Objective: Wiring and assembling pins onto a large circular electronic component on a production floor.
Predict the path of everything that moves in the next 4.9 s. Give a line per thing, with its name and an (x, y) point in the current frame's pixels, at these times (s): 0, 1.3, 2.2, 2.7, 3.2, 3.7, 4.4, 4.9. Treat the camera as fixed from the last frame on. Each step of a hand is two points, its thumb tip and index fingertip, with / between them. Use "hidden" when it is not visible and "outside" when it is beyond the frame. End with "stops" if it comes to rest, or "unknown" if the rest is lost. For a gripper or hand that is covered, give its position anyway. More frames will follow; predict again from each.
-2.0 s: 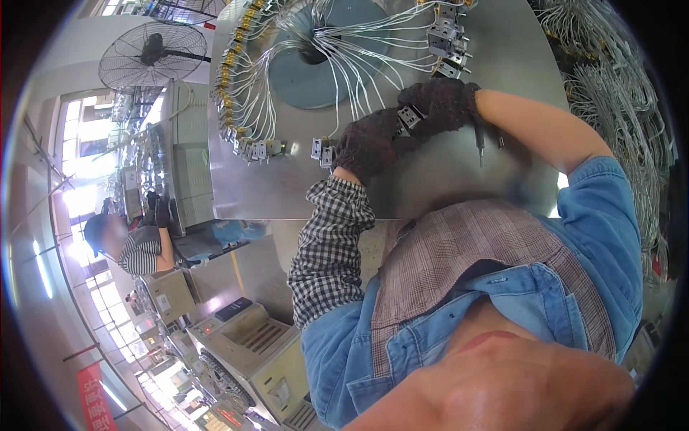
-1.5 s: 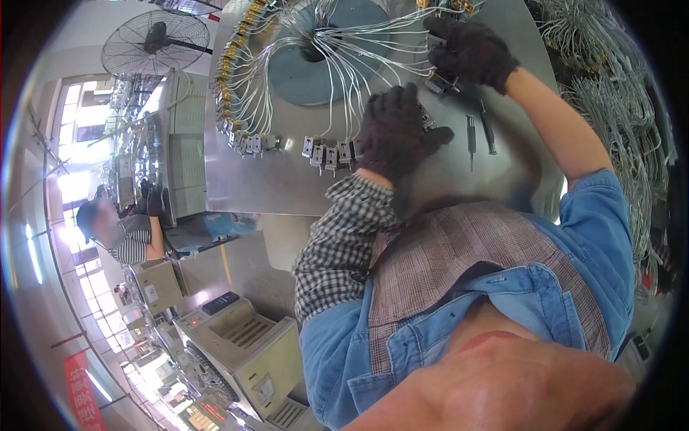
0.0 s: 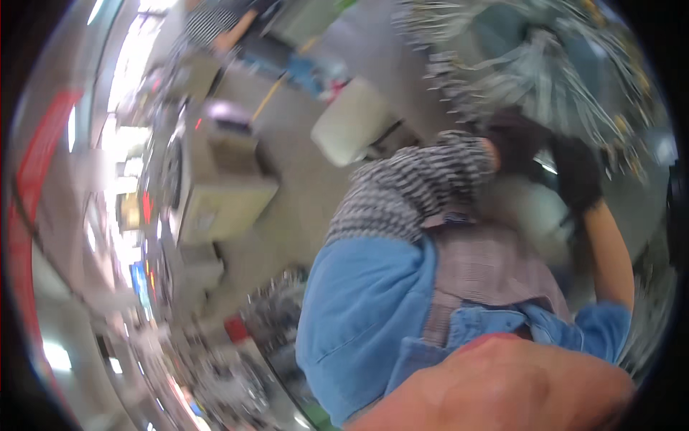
bundle of silver wires with metal and brass end blocks: (538, 70) (514, 56) (553, 69) (559, 66) (557, 65) (552, 62) stops
left hand: (538, 173)/(545, 140) (567, 172)/(574, 142) (557, 181)/(571, 144) (555, 178)/(571, 142) (555, 176)/(573, 140) (552, 178)/(570, 140) (569, 185)/(569, 157) (566, 191)/(564, 155)
right hand: (546, 168)/(549, 136) (623, 140)/(628, 122) (636, 163)/(648, 143) (633, 179)/(651, 148) (639, 140)/(655, 128) (607, 177)/(626, 156) (610, 166)/(617, 149) (571, 175)/(578, 149)

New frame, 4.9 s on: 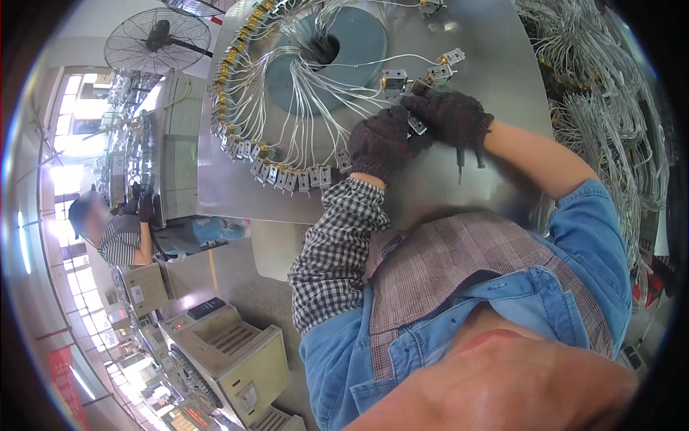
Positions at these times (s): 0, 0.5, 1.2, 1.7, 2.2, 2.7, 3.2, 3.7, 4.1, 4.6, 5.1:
left hand: (427, 138)/(400, 116) (415, 133)/(396, 111) (418, 147)/(389, 106) (421, 144)/(395, 110) (417, 135)/(392, 125) (417, 137)/(391, 119) (453, 106)/(414, 75) (450, 118)/(428, 86) (445, 128)/(423, 94) (445, 127)/(425, 97) (336, 54)/(312, 58)
right hand: (424, 120)/(407, 97) (422, 126)/(407, 108) (424, 105)/(416, 85) (410, 104)/(406, 83) (404, 97)/(410, 81) (424, 129)/(407, 103) (446, 74)/(430, 54) (433, 75)/(434, 61) (457, 83)/(441, 59) (446, 82)/(438, 75) (438, 105)/(438, 81)

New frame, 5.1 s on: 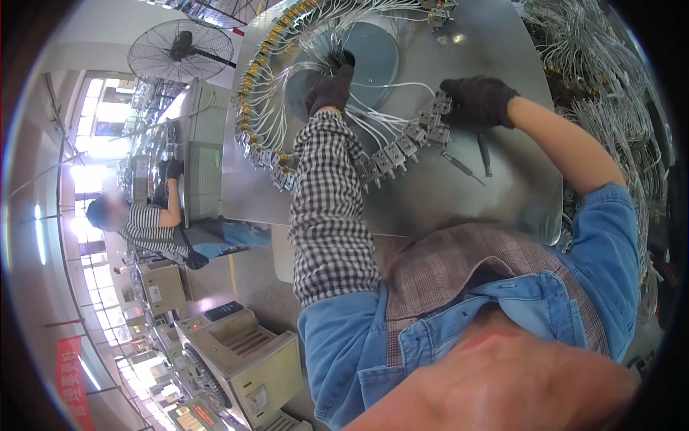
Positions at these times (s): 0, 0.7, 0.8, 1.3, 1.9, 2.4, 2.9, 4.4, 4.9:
bundle of silver wires with metal and brass end blocks: (334, 78) (351, 75) (359, 79) (371, 92) (376, 109) (375, 110) (379, 111) (369, 108) (370, 109)
slim gray screwdriver: (461, 166) (461, 166) (461, 166) hidden hidden hidden (528, 196) (535, 225) (535, 225)
left hand: (353, 69)/(331, 72) (338, 84)/(328, 66) (341, 84)/(336, 64) (357, 77)/(356, 55) (436, 204)/(433, 167) (435, 210)/(432, 173) (423, 219)/(413, 175) (433, 220)/(434, 189) (440, 234)/(446, 199)
right hand: (448, 116)/(449, 93) (394, 200)/(410, 182) (384, 214)/(397, 191) (461, 203)/(478, 171) (486, 189)/(497, 181) (492, 214)/(505, 182) (526, 211)/(533, 208) (469, 221)/(473, 194) (444, 216)/(441, 175)

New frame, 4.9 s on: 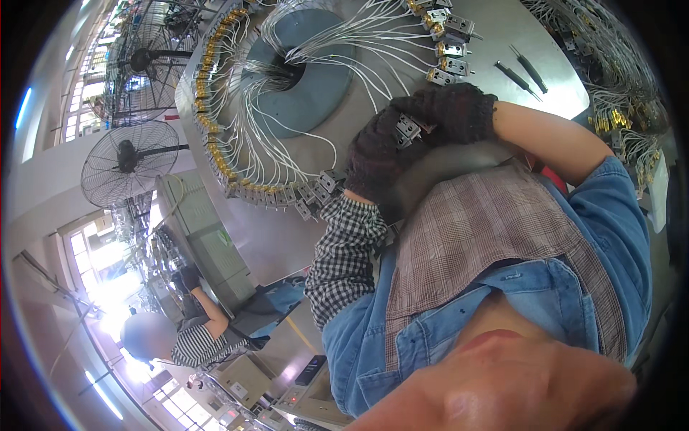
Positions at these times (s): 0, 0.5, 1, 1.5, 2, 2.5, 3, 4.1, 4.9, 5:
bundle of silver wires with metal and brass end blocks: (291, 81) (293, 79) (289, 77) (292, 76) (291, 78) (296, 70) (300, 59) (306, 76) (303, 71) (305, 69)
left hand: (434, 145)/(414, 110) (411, 138)/(392, 105) (420, 142)/(390, 105) (439, 135)/(398, 96) (438, 127)/(402, 103) (430, 123)/(403, 102) (440, 123)/(397, 87) (449, 110)/(409, 82) (444, 108)/(414, 97) (445, 113)/(414, 101)
right hand: (429, 134)/(398, 99) (421, 128)/(397, 106) (422, 130)/(397, 83) (451, 67)/(435, 41) (449, 121)/(413, 86) (436, 126)/(409, 96) (419, 28)/outside (429, 41)/(410, 33) (445, 109)/(413, 87) (445, 114)/(412, 90)

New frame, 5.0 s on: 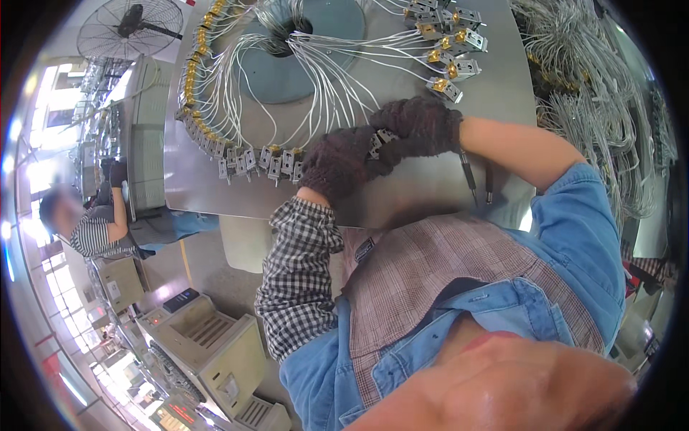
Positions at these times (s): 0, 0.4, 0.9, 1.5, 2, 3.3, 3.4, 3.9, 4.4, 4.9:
left hand: (389, 165)/(370, 138) (410, 160)/(379, 116) (418, 151)/(397, 119) (417, 151)/(396, 121) (437, 138)/(412, 98) (434, 142)/(408, 101) (431, 145)/(405, 108) (434, 143)/(407, 108) (432, 147)/(400, 99) (445, 141)/(423, 85)
right hand: (387, 167)/(377, 127) (451, 94)/(444, 62) (425, 139)/(407, 105) (444, 123)/(427, 75) (434, 109)/(421, 88) (437, 83)/(435, 65) (421, 75)/(413, 51) (428, 89)/(409, 60) (447, 98)/(430, 80) (461, 89)/(445, 52)

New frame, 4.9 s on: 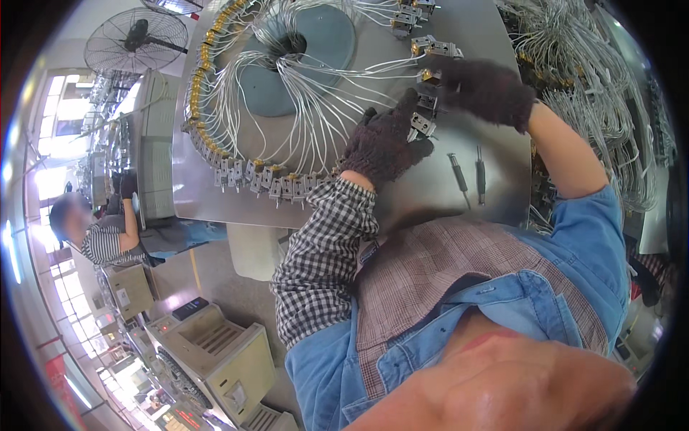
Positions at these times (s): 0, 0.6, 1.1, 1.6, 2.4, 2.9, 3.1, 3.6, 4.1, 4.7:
bundle of silver wires with metal and brass end blocks: (293, 67) (295, 66) (294, 66) (297, 64) (294, 66) (293, 64) (297, 71) (312, 76) (314, 62) (296, 78)
left hand: (428, 145)/(404, 91) (425, 146)/(407, 99) (434, 144)/(411, 103) (435, 138)/(411, 111) (409, 89)/(397, 74) (415, 72)/(414, 61) (424, 65)/(415, 56) (448, 57)/(429, 47) (396, 36)/(378, 43) (378, 70)/(374, 65)
right hand: (439, 92)/(423, 56) (436, 92)/(421, 58) (436, 127)/(413, 96) (437, 126)/(417, 116) (440, 71)/(413, 35) (444, 81)/(432, 41) (450, 78)/(434, 41) (461, 59)/(433, 25) (453, 45)/(424, 33) (467, 70)/(450, 30)

